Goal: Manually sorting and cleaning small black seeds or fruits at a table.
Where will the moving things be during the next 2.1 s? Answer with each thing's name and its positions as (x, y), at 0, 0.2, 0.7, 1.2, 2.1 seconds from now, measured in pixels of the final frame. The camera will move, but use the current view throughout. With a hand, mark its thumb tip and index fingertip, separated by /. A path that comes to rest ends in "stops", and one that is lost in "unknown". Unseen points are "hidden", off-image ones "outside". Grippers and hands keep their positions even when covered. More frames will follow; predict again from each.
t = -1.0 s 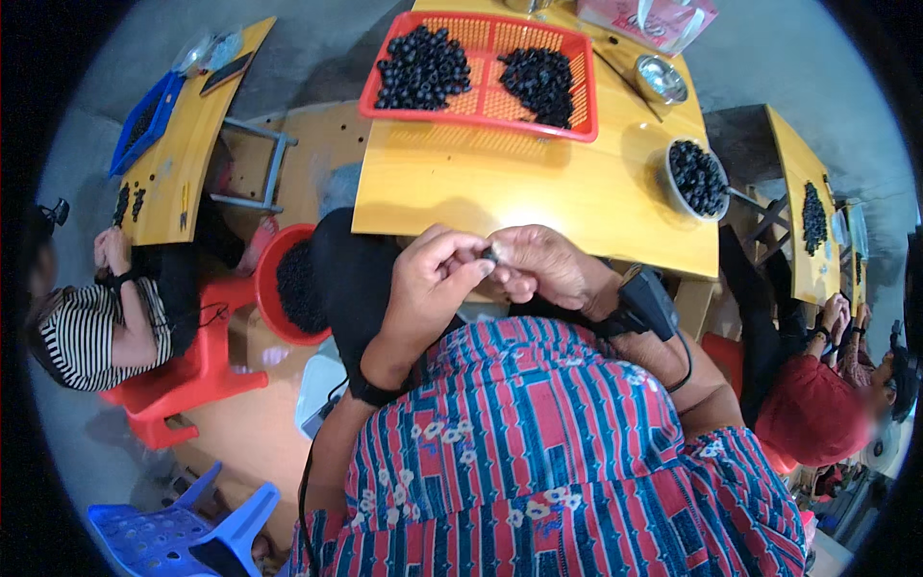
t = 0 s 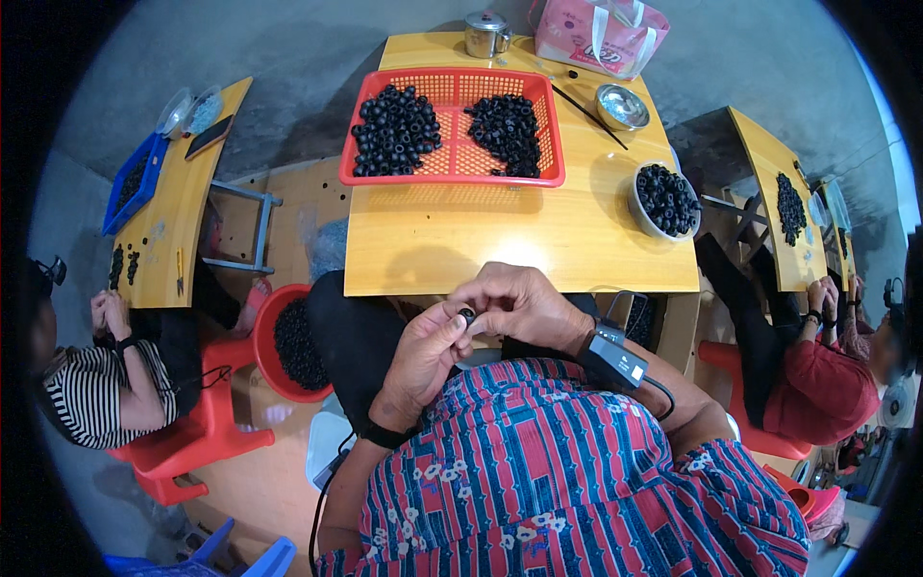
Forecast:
right hand: (475, 319)/(463, 296) (515, 235)/(522, 218) (529, 201)/(535, 192) (528, 202)/(531, 201) (527, 228)/(528, 215)

